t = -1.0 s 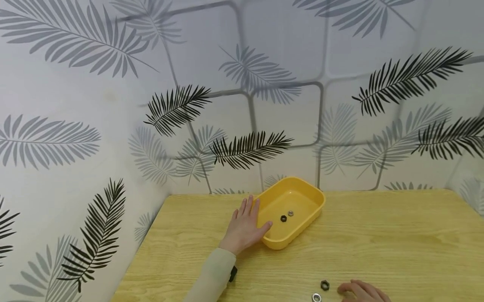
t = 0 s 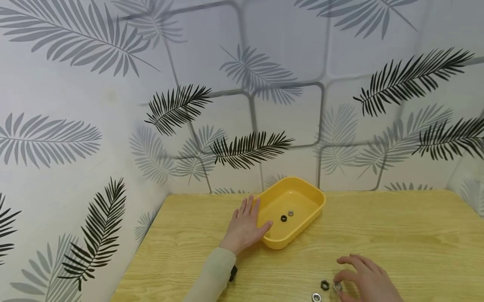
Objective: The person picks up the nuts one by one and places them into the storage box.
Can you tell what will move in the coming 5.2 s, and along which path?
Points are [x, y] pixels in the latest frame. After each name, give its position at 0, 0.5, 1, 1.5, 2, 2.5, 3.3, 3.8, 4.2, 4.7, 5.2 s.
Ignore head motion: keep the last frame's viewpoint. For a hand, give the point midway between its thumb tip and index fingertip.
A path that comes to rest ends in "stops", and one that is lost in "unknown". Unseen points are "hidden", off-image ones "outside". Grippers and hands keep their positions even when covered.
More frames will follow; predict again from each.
silver hex nut: [338, 287] [334, 275] [329, 260] [322, 246] [320, 235] [319, 230] [307, 215] [301, 210] [298, 208] [293, 206] [290, 204]
right hand: [328, 280] [326, 267] [322, 253] [316, 240] [315, 230] [313, 226] [303, 211] [297, 207] [294, 204] [290, 203] [287, 201]

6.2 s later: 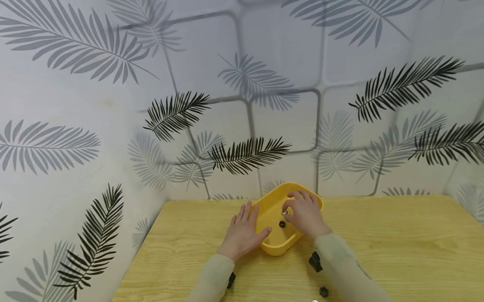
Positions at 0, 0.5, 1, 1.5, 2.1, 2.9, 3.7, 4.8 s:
right hand: [281, 210] [280, 209] [281, 211] [286, 212] [296, 211] [310, 220] [318, 237] [322, 284]

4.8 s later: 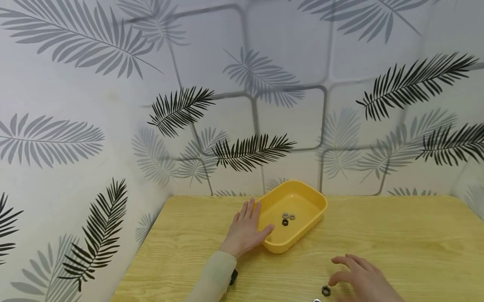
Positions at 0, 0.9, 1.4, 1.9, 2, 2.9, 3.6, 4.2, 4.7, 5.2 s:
silver hex nut: hidden hidden hidden hidden hidden hidden [332, 277] [329, 266] [326, 251] [320, 240]
right hand: [325, 283] [318, 298] [317, 300] [316, 299] [316, 298] [318, 291] [326, 270] [323, 260] [320, 246] [314, 234]

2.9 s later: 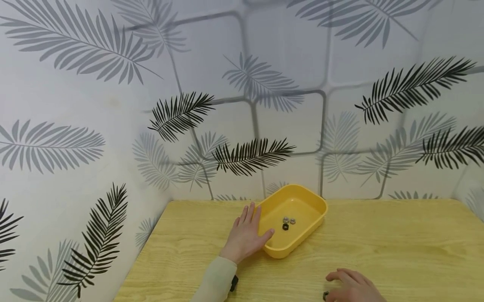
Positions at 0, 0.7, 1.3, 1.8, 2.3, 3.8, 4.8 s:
silver hex nut: hidden [333, 282] [330, 270] [326, 255] [320, 245] [299, 219] [292, 216]
right hand: [319, 297] [327, 275] [324, 264] [321, 250] [315, 238] [297, 214] [291, 211]

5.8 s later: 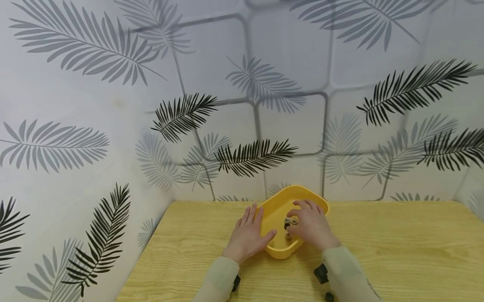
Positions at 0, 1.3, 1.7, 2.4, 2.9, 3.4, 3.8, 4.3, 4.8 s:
right hand: [285, 217] [299, 221] [305, 230] [315, 242] [322, 255] [320, 271] [321, 282] [320, 289] [323, 287]

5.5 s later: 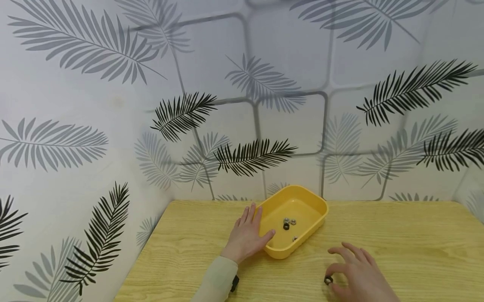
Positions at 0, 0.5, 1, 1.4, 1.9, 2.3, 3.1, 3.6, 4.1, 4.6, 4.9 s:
black hex nut: [328, 280] [325, 265] [320, 251] [315, 240] [308, 228] [302, 221] [290, 213] [285, 218] [283, 231] stops
right hand: [322, 274] [320, 260] [315, 246] [310, 236] [304, 223] [298, 217] [287, 210] [282, 214] [281, 218] [289, 219] [292, 221]

